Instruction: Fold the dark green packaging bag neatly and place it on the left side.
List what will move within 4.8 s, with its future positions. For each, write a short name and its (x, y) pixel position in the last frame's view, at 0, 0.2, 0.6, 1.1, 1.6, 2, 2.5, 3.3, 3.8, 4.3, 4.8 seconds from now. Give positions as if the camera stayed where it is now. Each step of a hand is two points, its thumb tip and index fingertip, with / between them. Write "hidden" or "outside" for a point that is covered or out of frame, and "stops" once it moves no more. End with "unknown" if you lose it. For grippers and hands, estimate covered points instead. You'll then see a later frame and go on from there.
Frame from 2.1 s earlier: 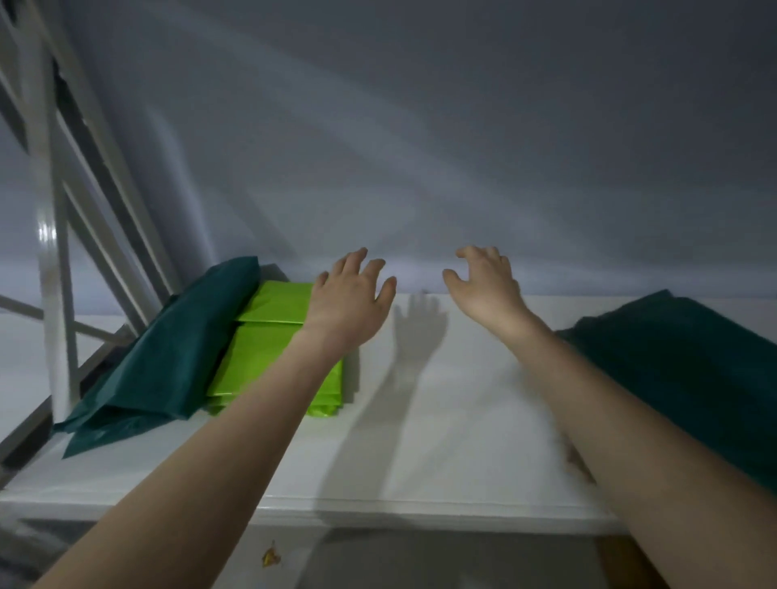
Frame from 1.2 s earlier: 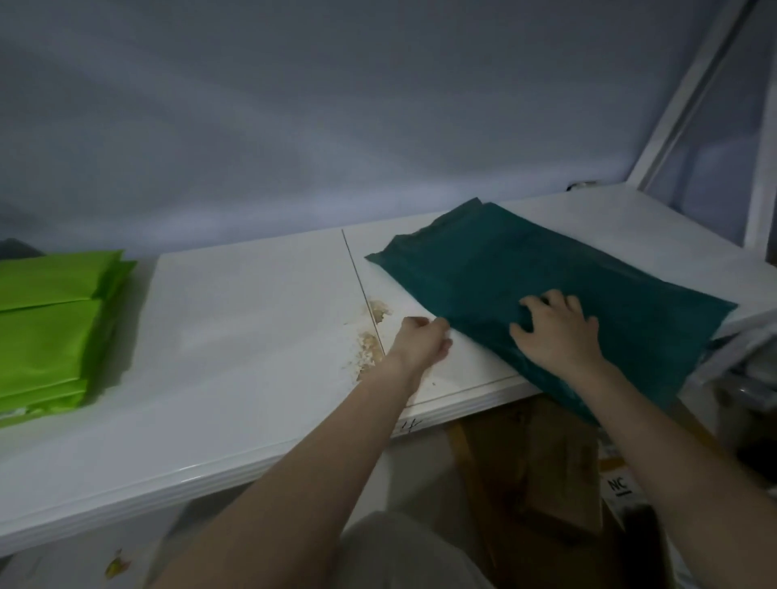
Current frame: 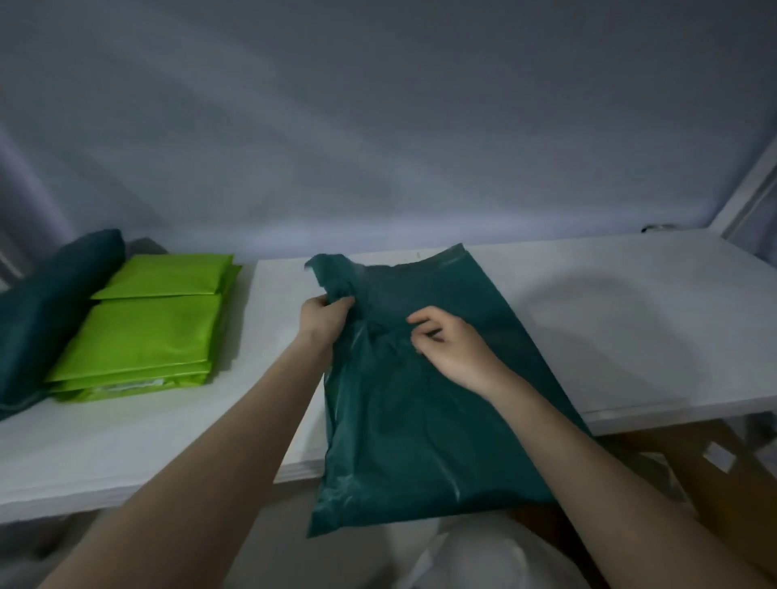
dark green plastic packaging bag: (431, 389) (378, 379) (317, 344) (330, 328) (327, 281) (296, 208) (325, 260) (345, 347) (344, 329) stops
left hand: (356, 295)/(355, 296) (311, 260)/(317, 254) (238, 204)/(262, 195) (182, 214)/(190, 215) (148, 149)/(152, 133) (88, 113)/(69, 75) (110, 133)/(132, 68) (316, 338)/(305, 325) (308, 325)/(298, 306) (283, 316)/(283, 302) (296, 347)/(277, 320)
right hand: (412, 333)/(404, 318) (442, 313)/(444, 294) (443, 269)/(457, 284) (460, 225)/(476, 209) (494, 210)/(483, 164) (484, 178)/(486, 110) (499, 151)/(504, 83) (369, 335)/(379, 315) (354, 327)/(368, 306) (381, 324)/(395, 297) (392, 343)/(406, 315)

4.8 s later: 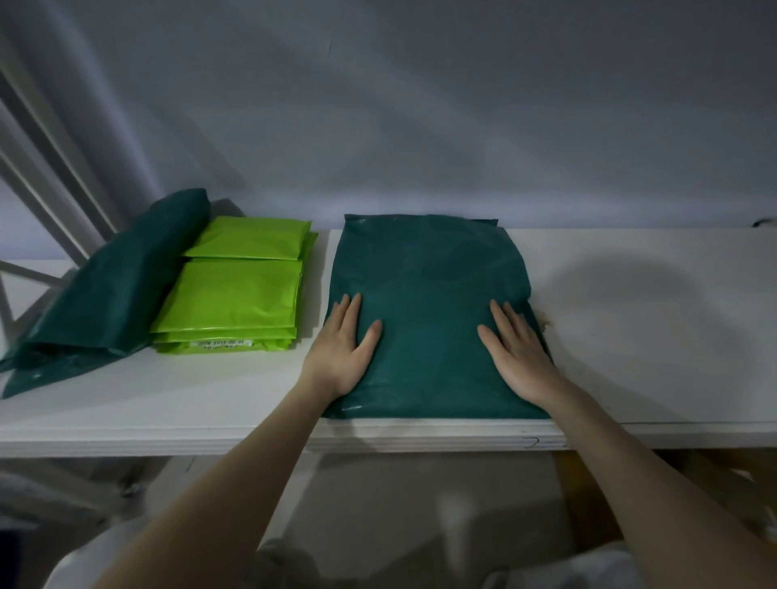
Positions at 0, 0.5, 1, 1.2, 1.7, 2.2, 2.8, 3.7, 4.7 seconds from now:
dark green plastic packaging bag: (430, 310) (434, 314) (432, 319) (434, 322) (440, 315) (441, 306) (443, 321) (445, 301) (452, 334)
left hand: (379, 321)/(357, 291) (372, 279)/(352, 265) (344, 260)/(336, 251) (342, 255)/(344, 238) (338, 235)/(340, 218) (325, 236)/(320, 216) (350, 237)/(342, 240) (346, 229)/(327, 207) (342, 270)/(304, 252)
right hand: (478, 326)/(491, 298) (506, 302)/(513, 281) (513, 268)/(516, 282) (513, 263)/(511, 273) (533, 246)/(530, 244) (542, 250)/(538, 247) (532, 244)/(534, 246) (552, 247)/(549, 232) (567, 268)/(568, 287)

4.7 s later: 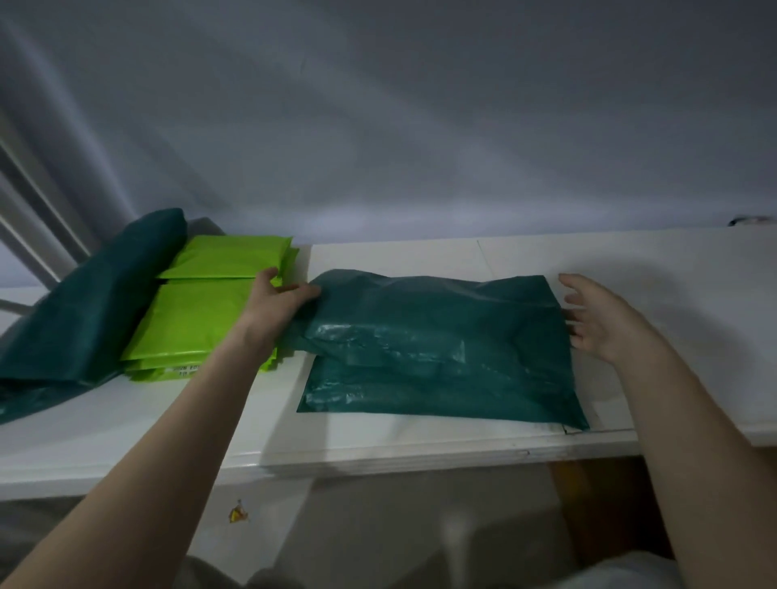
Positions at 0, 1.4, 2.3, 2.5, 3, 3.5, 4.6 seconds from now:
dark green plastic packaging bag: (437, 346) (446, 355) (447, 354) (447, 357) (439, 362) (443, 377) (445, 375)
left hand: (320, 286)/(282, 269) (336, 368)/(323, 326) (455, 407)/(419, 325) (456, 392)/(421, 323) (323, 286)/(326, 283) (326, 287)/(322, 294) (324, 293)/(325, 300)
right hand: (548, 275)/(551, 293) (545, 355)/(548, 355) (432, 378)/(447, 313) (444, 336)/(451, 307) (530, 275)/(528, 265) (534, 287)/(529, 301) (548, 309)/(529, 306)

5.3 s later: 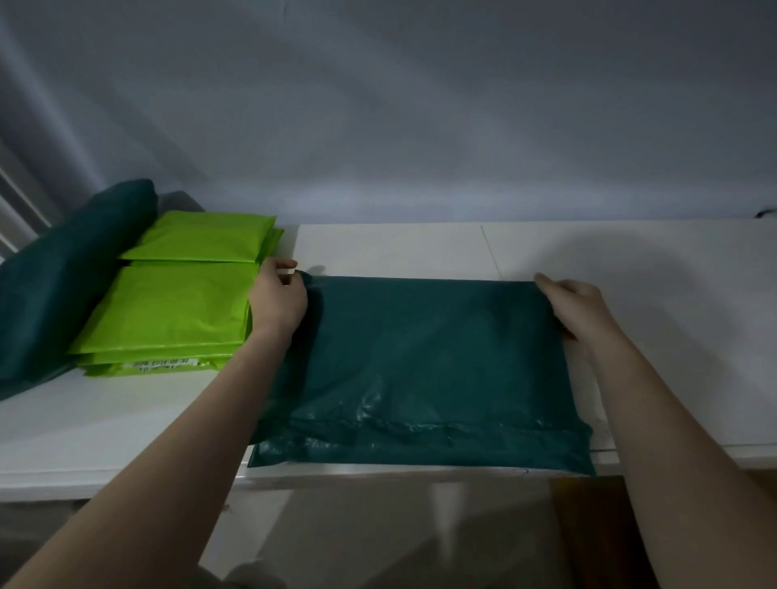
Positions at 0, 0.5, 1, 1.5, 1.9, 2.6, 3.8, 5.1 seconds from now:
dark green plastic packaging bag: (427, 367) (433, 364) (435, 366) (432, 342) (435, 321) (426, 326) (424, 325) (422, 321)
left hand: (293, 273)/(293, 265) (301, 259)/(311, 247) (397, 327)/(382, 292) (397, 310)/(384, 274) (393, 285)/(383, 256) (286, 361)/(321, 342) (333, 398)/(320, 355) (461, 407)/(475, 349)
right hand: (534, 275)/(529, 293) (568, 269)/(561, 260) (412, 327)/(429, 296) (406, 312)/(424, 277) (408, 288)/(426, 260) (319, 379)/(328, 344) (406, 403)/(419, 354) (498, 415)/(500, 373)

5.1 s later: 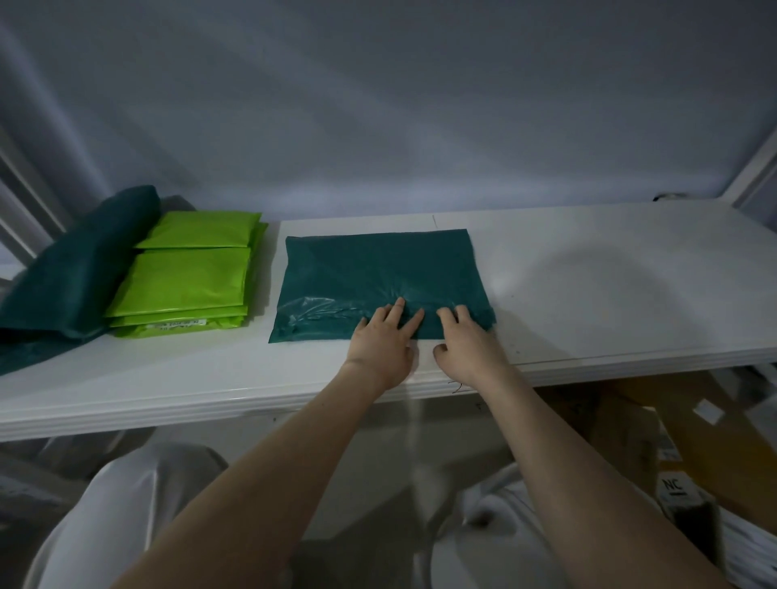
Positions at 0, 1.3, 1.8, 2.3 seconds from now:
dark green plastic packaging bag: (381, 284) (381, 285) (341, 292) (318, 254)
left hand: (411, 341)/(420, 299) (361, 326)/(370, 298) (341, 310)/(317, 279) (306, 274)/(289, 238)
right hand: (438, 344)/(440, 317) (417, 292)/(425, 260) (366, 295)/(396, 250) (340, 270)/(358, 241)

